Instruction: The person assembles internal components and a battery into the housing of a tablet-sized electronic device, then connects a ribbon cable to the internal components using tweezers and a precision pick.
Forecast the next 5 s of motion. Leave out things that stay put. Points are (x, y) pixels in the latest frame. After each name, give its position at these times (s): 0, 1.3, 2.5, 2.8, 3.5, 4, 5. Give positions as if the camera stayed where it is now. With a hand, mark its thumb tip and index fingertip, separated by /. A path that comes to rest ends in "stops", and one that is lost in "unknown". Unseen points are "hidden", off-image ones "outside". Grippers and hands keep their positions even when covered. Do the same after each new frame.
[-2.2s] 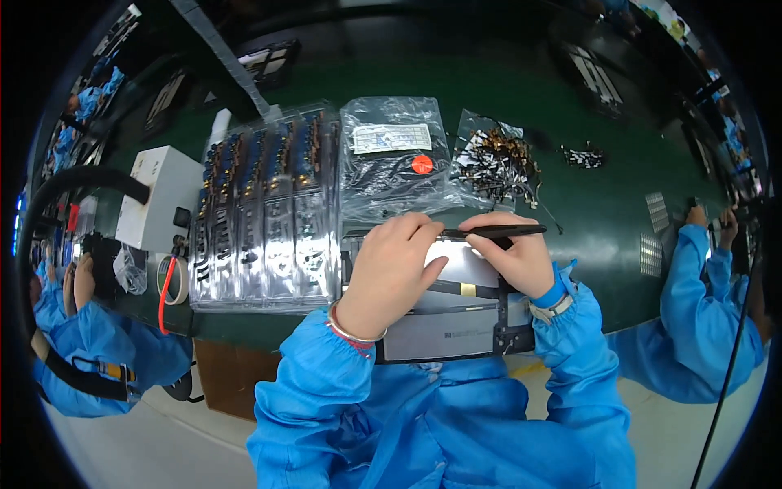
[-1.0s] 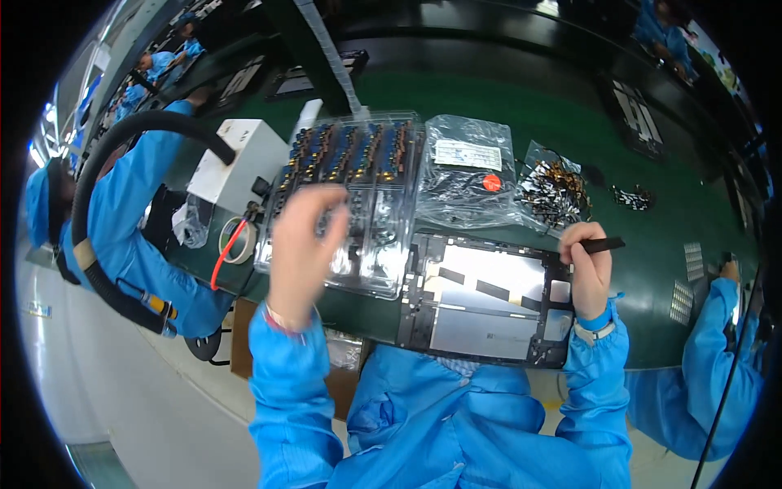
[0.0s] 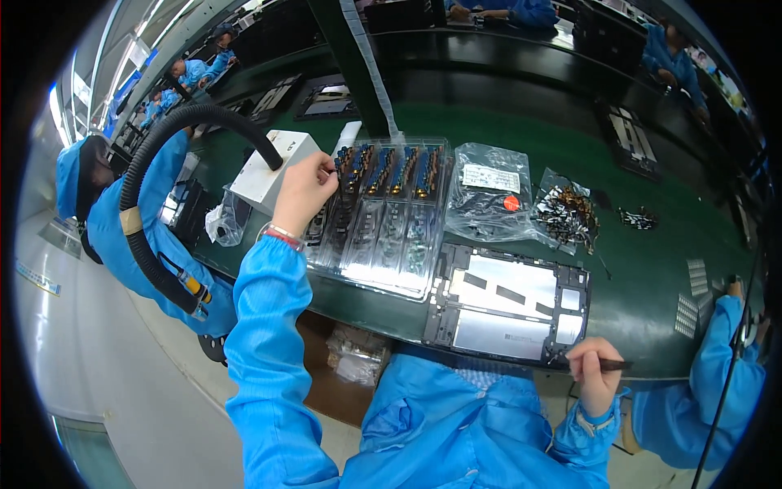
black tweezers: (607, 364) (486, 373) (500, 363) (485, 401) (484, 388) (522, 375) (519, 297)
ribbon cable with small blue board: (332, 171) (471, 318) (455, 339) (447, 342) (447, 334) (475, 342) (521, 260)
left hand: (332, 176)/(328, 167) (438, 341)/(449, 325) (435, 351)/(446, 333) (432, 344)/(435, 332) (428, 335)/(437, 321) (355, 228)/(356, 221) (501, 261)/(520, 227)
right hand: (581, 350)/(569, 357) (461, 348)/(462, 335) (449, 350)/(451, 336) (441, 363)/(446, 346) (442, 349)/(447, 331) (477, 348)/(478, 335) (532, 288)/(524, 267)

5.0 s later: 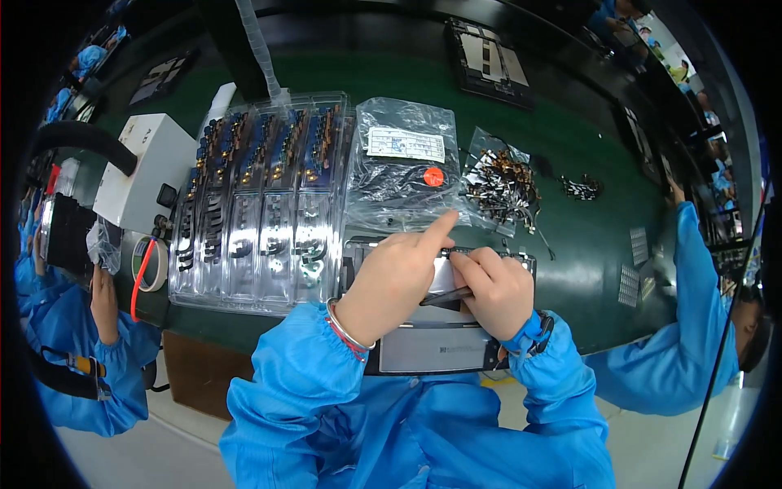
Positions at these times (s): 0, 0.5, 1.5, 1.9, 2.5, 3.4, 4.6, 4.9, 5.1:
black tweezers: (450, 295) (465, 289) (544, 276) (556, 285) (449, 305) hidden hidden hidden hidden
tablet housing with screen: (437, 308) (437, 308) (437, 308) (437, 308) (425, 323) (562, 355) (464, 341) (545, 108) (515, 85)
ribbon cable with small blue board: (450, 251) (452, 253) (512, 262) (520, 267) hidden hidden hidden hidden hidden
left hand: (424, 255)/(449, 213) (424, 267)/(458, 216) (420, 286)/(448, 264) (460, 313)/(482, 275) (410, 386)/(433, 375) (545, 401)/(586, 390) (363, 417)/(348, 381) (365, 196)/(379, 152) (368, 40)/(384, 47)
right hand: (463, 281)/(454, 259) (468, 273)/(460, 259) (521, 272)/(525, 260) (541, 276)/(550, 252) (471, 289)/(451, 262) (594, 289)/(617, 250) (550, 367)/(557, 321) (615, 159)/(611, 152) (571, 106)/(575, 113)

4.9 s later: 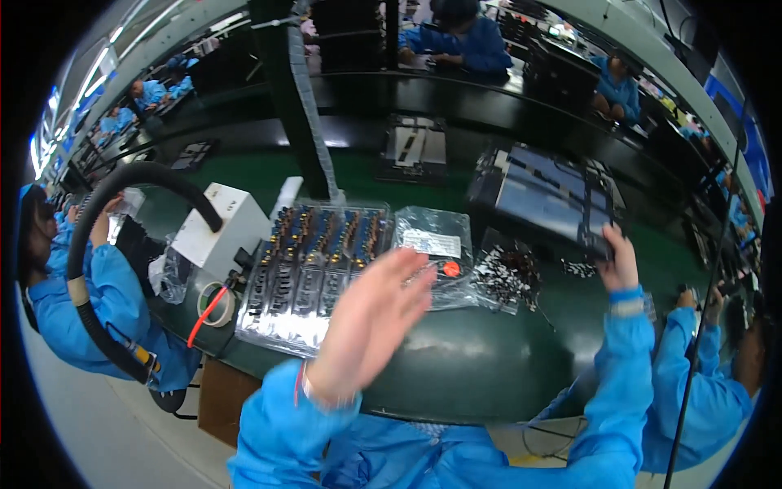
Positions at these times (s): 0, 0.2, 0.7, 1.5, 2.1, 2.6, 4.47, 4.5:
black tweezers: hidden hidden hidden (591, 389) (560, 373) (458, 294) (542, 442) (543, 445)
tablet housing with screen: (544, 198) (526, 176) (411, 171) stops
tablet housing with screen: (415, 147) (415, 147) (396, 133) (493, 384) (449, 365) stops
left hand: (396, 275)/(407, 247) (402, 154)/(414, 158) (382, 138)/(370, 155) (427, 418)/(420, 371) (431, 391)/(429, 360) (443, 343)/(422, 306) (455, 429)/(465, 407) (443, 439)/(453, 417)
right hand: (606, 230)/(603, 225) (573, 189)/(577, 194) (547, 276)/(544, 254) (563, 394)/(556, 373) (526, 356)/(515, 362) (437, 302)/(434, 287) (546, 432)/(547, 421) (519, 443)/(518, 428)

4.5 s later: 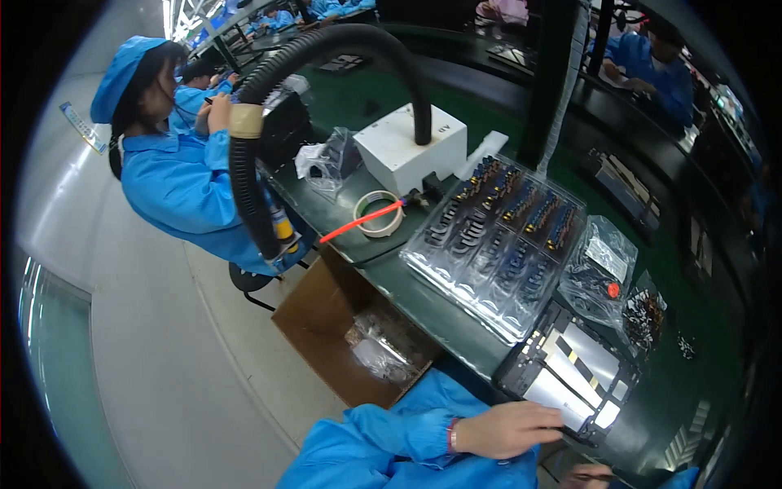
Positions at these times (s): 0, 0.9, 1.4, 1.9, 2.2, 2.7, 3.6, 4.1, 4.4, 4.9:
black tweezers: (591, 477) (569, 447) (622, 347) (625, 353) (628, 356) (668, 425) (576, 394) (544, 427) (536, 423) (534, 422)
ribbon cable with small blue board: hidden hidden hidden hidden hidden (476, 177) (547, 395) (554, 364) (505, 382) (506, 376)
left hand: (528, 433)/(546, 418) (392, 322)/(424, 316) (579, 345)/(592, 327) (574, 345)/(594, 324) (564, 363)/(586, 337) (473, 187)/(472, 180) (532, 418)/(549, 411) (529, 393)/(546, 378) (469, 360)/(483, 354) (473, 376)/(482, 343)
right hand: (576, 466)/(582, 453) (528, 440)/(527, 426) (603, 343)/(604, 336) (605, 348)/(609, 336) (608, 349)/(609, 339) (652, 411)/(648, 415) (543, 387)/(537, 376) (529, 400)/(539, 383) (510, 409)/(514, 388) (503, 414)/(500, 399)

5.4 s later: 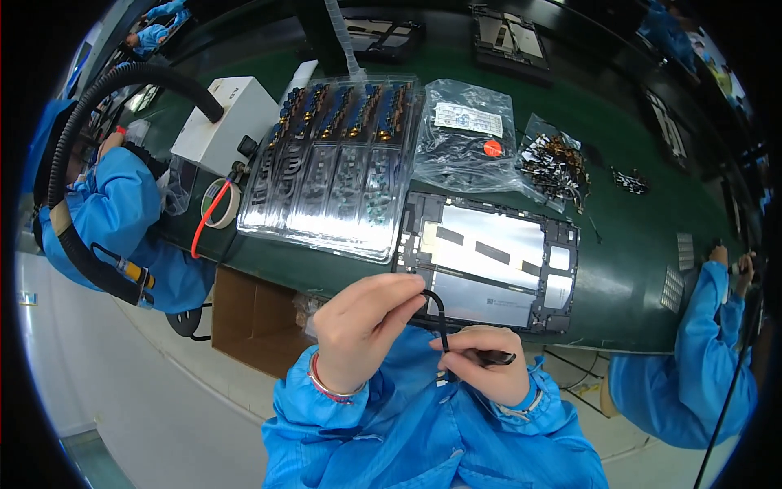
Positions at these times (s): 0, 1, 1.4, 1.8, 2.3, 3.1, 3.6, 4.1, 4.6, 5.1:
black tweezers: (491, 357) (542, 342) (640, 284) (487, 257) (575, 240) (579, 239) (571, 251) (503, 248) (516, 264) (522, 251)
tablet housing with screen: (489, 263) (489, 263) (489, 263) (489, 263) (489, 263) (489, 263) (489, 263) (486, 265) (484, 290) (602, 293)
ribbon cable with small blue board: (440, 312) (469, 312) (602, 239) (497, 211) (516, 219) (543, 231) (551, 236) hidden hidden hidden
left hand: (414, 295)/(413, 277) (356, 239)/(354, 231) (327, 213)/(334, 199) (456, 210)/(493, 174) (478, 235)/(517, 209) (469, 236)/(495, 223) (498, 256)/(507, 246) (480, 388)/(504, 372) (480, 347)/(488, 333) (571, 360)/(610, 350)
right hand: (444, 357)/(432, 338) (476, 332)/(483, 315) (597, 253)/(599, 247) (510, 237)/(503, 220) (569, 232)/(565, 216) (568, 238)/(572, 226) (569, 251)/(580, 226) (525, 243)/(505, 212) (535, 263)/(512, 238) (601, 230)/(605, 188)

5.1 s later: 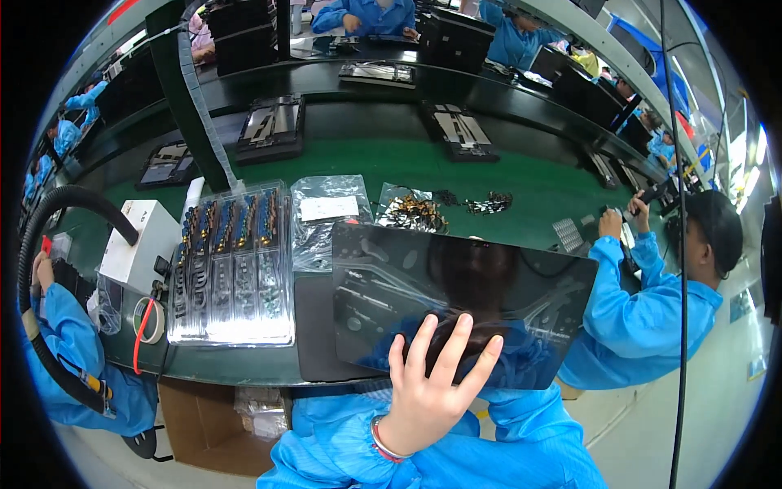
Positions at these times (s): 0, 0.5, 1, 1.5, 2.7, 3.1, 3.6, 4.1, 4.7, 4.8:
black tweezers: (395, 301) (394, 288) (463, 310) hidden hidden hidden hidden (521, 309) hidden hidden
tablet housing with screen: (458, 306) (378, 321) (374, 325) (393, 188) (291, 137) stops
tablet housing with screen: (271, 126) (271, 126) (271, 126) (271, 126) (228, 120) (236, 100) (400, 240) (414, 324) (384, 323) (373, 326)
left hand: (466, 368)/(494, 345) (401, 366)/(401, 352) (320, 393)/(298, 368) (327, 400)/(307, 363) (224, 146)/(219, 172) (232, 124)/(226, 148) (344, 283)/(335, 259) (371, 361)/(320, 323) (358, 381)/(326, 342) (344, 383)/(314, 346)
right hand: (447, 258)/(434, 224) (415, 290)/(390, 270) (454, 320)/(456, 292) (478, 211)/(472, 203) (443, 303)/(433, 301) (435, 302)/(426, 298) (526, 260)/(501, 249) (498, 312)/(496, 291) (467, 342)/(471, 312) (455, 355)/(463, 311)

